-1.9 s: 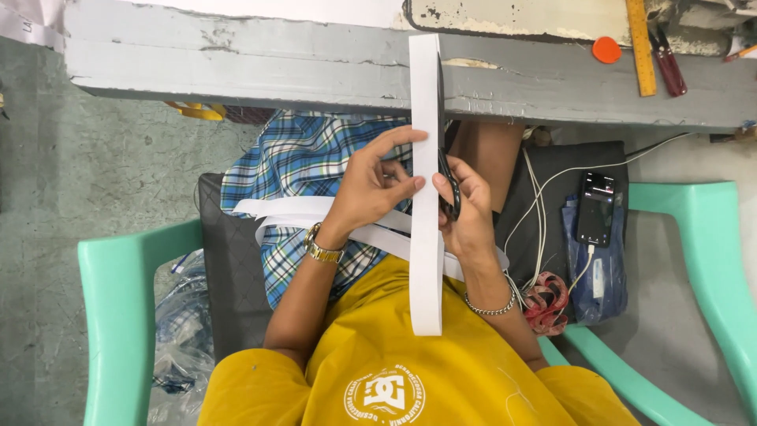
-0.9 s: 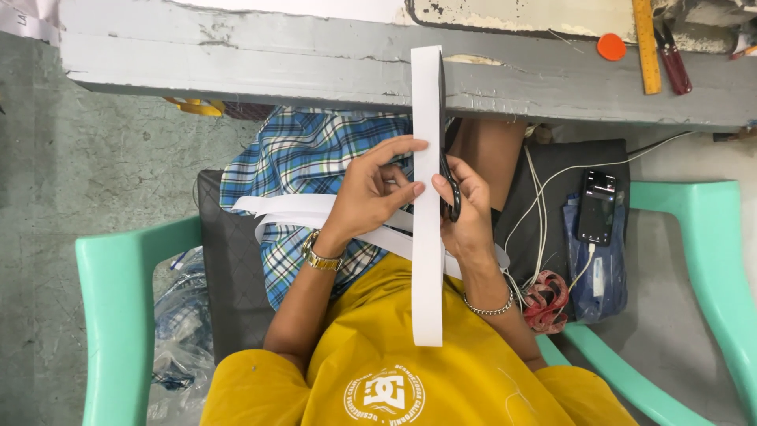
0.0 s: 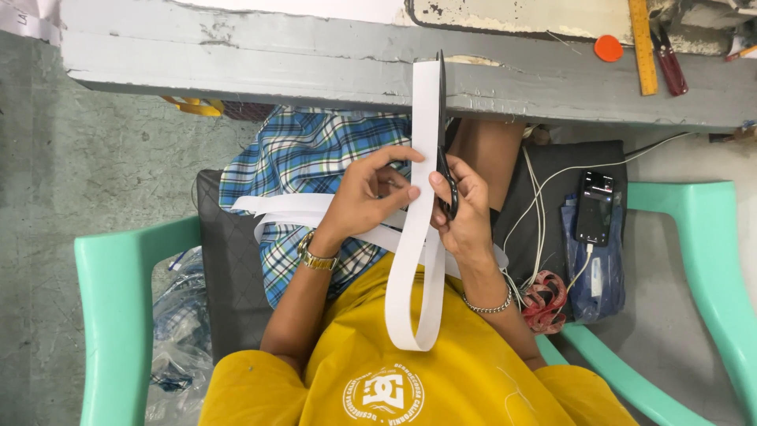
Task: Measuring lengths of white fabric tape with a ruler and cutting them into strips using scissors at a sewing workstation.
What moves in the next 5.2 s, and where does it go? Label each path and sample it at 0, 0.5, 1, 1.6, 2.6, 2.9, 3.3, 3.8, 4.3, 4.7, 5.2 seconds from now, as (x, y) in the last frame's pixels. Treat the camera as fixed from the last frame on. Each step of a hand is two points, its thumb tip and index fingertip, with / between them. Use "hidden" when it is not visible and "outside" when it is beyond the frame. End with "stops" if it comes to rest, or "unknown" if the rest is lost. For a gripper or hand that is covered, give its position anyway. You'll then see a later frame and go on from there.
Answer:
black scissors: (444, 148) (446, 149) (446, 151) (457, 159) (460, 257) (502, 215) (582, 63) (569, 141) stops
white tape strip: (418, 219) (420, 220) (416, 221) (397, 224) (234, 255) (176, 267) (345, 151) (290, 225) (428, 209) (407, 229) hidden
left hand: (418, 187)/(422, 154) (431, 137)/(444, 118) (413, 136)/(430, 136) (407, 129)/(426, 124) unknown
right hand: (434, 174)/(430, 164) (434, 179)/(430, 167) (438, 178)/(432, 166) (449, 183)/(440, 164) (456, 227)/(453, 196) (483, 202)/(508, 176) (568, 90)/(597, 66) (485, 167)/(485, 131) (528, 216)/(531, 230) (534, 254)/(534, 251) (399, 268)/(401, 212)

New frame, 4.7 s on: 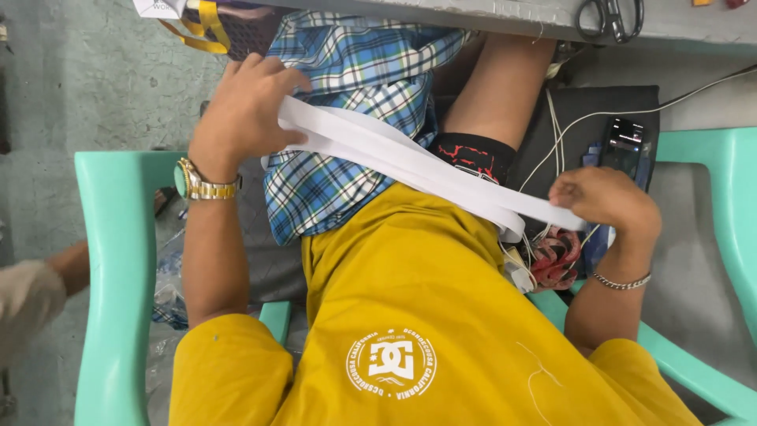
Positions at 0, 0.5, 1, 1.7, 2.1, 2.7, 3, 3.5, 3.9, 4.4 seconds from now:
bunch of white tape strips: (402, 163) (390, 164) (398, 175) (418, 151) (427, 145) (488, 128) (434, 109) (380, 152) (375, 134) (378, 138)
left hand: (301, 140)/(308, 88) (358, 179)/(366, 138) (363, 181)/(373, 154) (395, 177)/(397, 139) (401, 155)/(404, 122) (427, 127)/(423, 106) (313, 114)/(323, 79) (361, 166)/(357, 72) (370, 147)/(372, 144) (379, 154)/(392, 133)
right hand: (552, 200)/(552, 199) (410, 206)/(414, 147) (415, 207)/(429, 179) (459, 177)/(465, 157) (473, 184)/(485, 186) (578, 177)/(572, 155) (602, 139)/(601, 137) (444, 125)/(447, 133) (458, 123)/(455, 122) (460, 106)/(463, 107)

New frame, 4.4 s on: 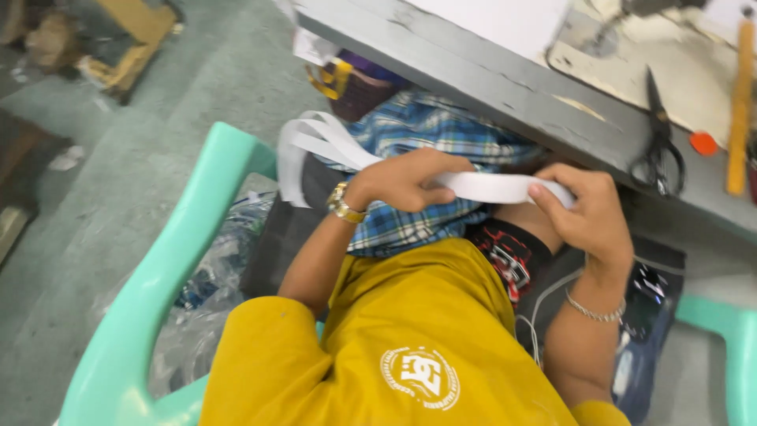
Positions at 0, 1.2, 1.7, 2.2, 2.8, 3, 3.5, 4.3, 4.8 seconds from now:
bunch of white tape strips: (461, 186) (446, 178) (450, 180) (446, 181) (440, 175) (435, 178) (434, 180) (412, 148) (417, 180)
left hand: (459, 197)/(472, 187) (475, 163)/(484, 169) (485, 165)/(491, 173) (504, 177)/(518, 168) (528, 184)/(534, 190) (519, 182)/(550, 178) (533, 199)/(515, 207) (422, 45)/(450, 58) (528, 226)/(534, 197)
right hand: (531, 188)/(532, 190) (579, 220)/(583, 185) (542, 207)/(556, 200) (583, 199)/(589, 192) (530, 196)/(541, 173) (547, 176)/(548, 169) (532, 169)/(537, 164) (514, 219)/(513, 221) (519, 211)/(520, 227)

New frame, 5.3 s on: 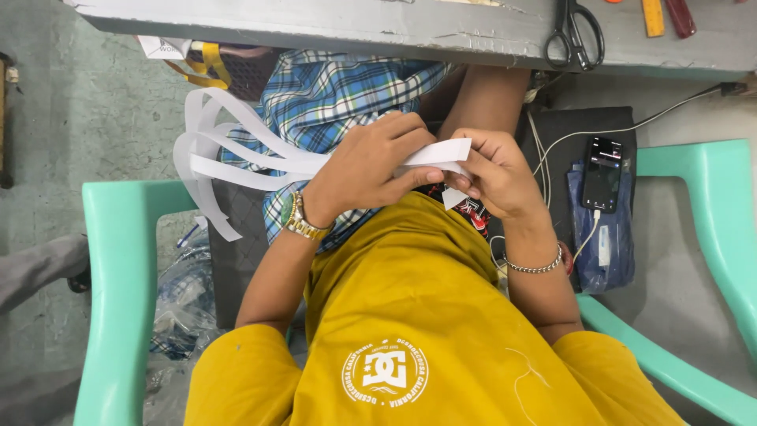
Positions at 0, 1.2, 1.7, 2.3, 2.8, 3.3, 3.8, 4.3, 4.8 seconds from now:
bunch of white tape strips: (313, 167) (298, 152) (140, 179) (127, 185) (215, 187) (176, 188) (84, 159) outside (280, 152)
left hand: (446, 172)/(434, 152) (279, 70)/(326, 93) unknown
right hand: (454, 148)/(448, 165) (493, 126)/(466, 98) (405, 119)/(391, 103) (452, 53)/(458, 39) (331, 31)/(362, 20) (258, 156)/(230, 147) (292, 153)/(237, 97) (316, 111)/(303, 102) (414, 73)/(387, 95)

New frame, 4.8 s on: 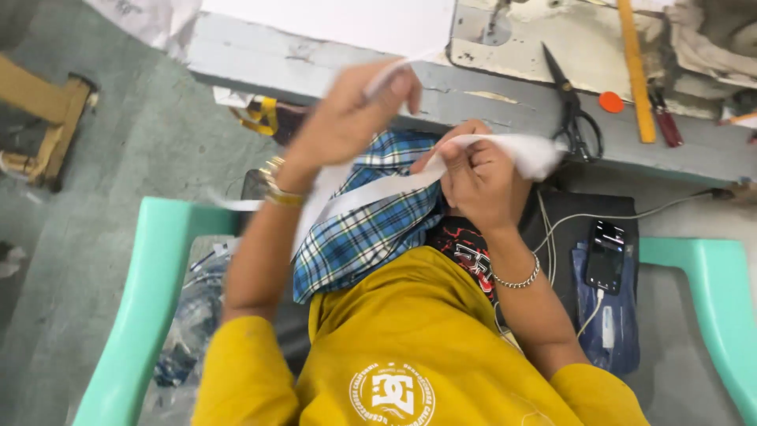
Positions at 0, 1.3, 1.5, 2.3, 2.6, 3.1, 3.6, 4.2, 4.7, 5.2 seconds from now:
bunch of white tape strips: (331, 189) (367, 190) (366, 185) (319, 180) (304, 202) (302, 188) (282, 182) (302, 202) (326, 203) (327, 199)
white tape strip: hidden hidden hidden (526, 143) (495, 99) outside (462, 41) (454, 73) stops
left hand: (398, 73)/(407, 110) (489, 149)/(484, 196) (489, 152)/(485, 182) (403, 192)/(408, 200) (351, 176)/(359, 183) (407, 153)/(415, 163) (346, 141)/(365, 134) (422, 169)/(430, 167) (457, 187)/(463, 188) (452, 207)/(429, 204)
right hand: (445, 145)/(420, 158) (507, 155)/(525, 131) (498, 153)/(519, 128) (703, 105)/(711, 107) (752, 99)/outside (415, 134)/(409, 105) (434, 49)/outside (430, 142)/(441, 140) (531, 170)/(486, 181) (587, 225)/(567, 219)

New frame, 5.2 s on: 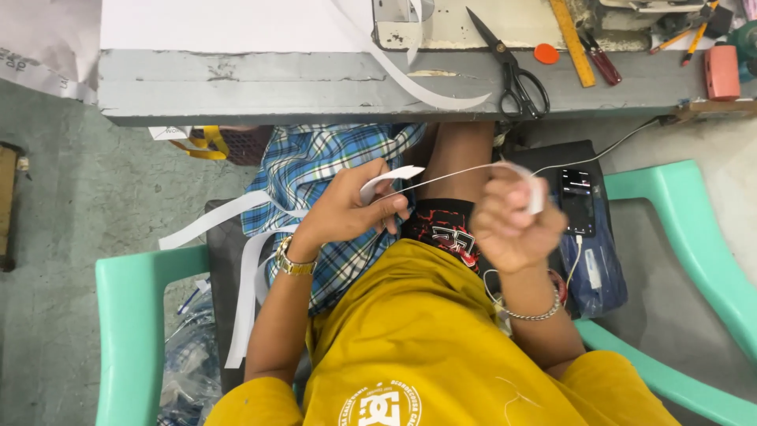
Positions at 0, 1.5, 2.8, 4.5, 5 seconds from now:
bunch of white tape strips: (278, 225) (296, 199) (380, 250) hidden (181, 156)
white tape strip: (455, 174) (385, 196) (553, 223) (264, 161) (293, 183)
left hand: (407, 201)/(384, 204) (329, 119)/(315, 131) (523, 259)/(518, 257) unknown
right hand: (541, 188)/(522, 186) (468, 264)/(468, 280) (555, 199)/(597, 193) (447, 182)/(431, 195) (426, 308)/(435, 315)

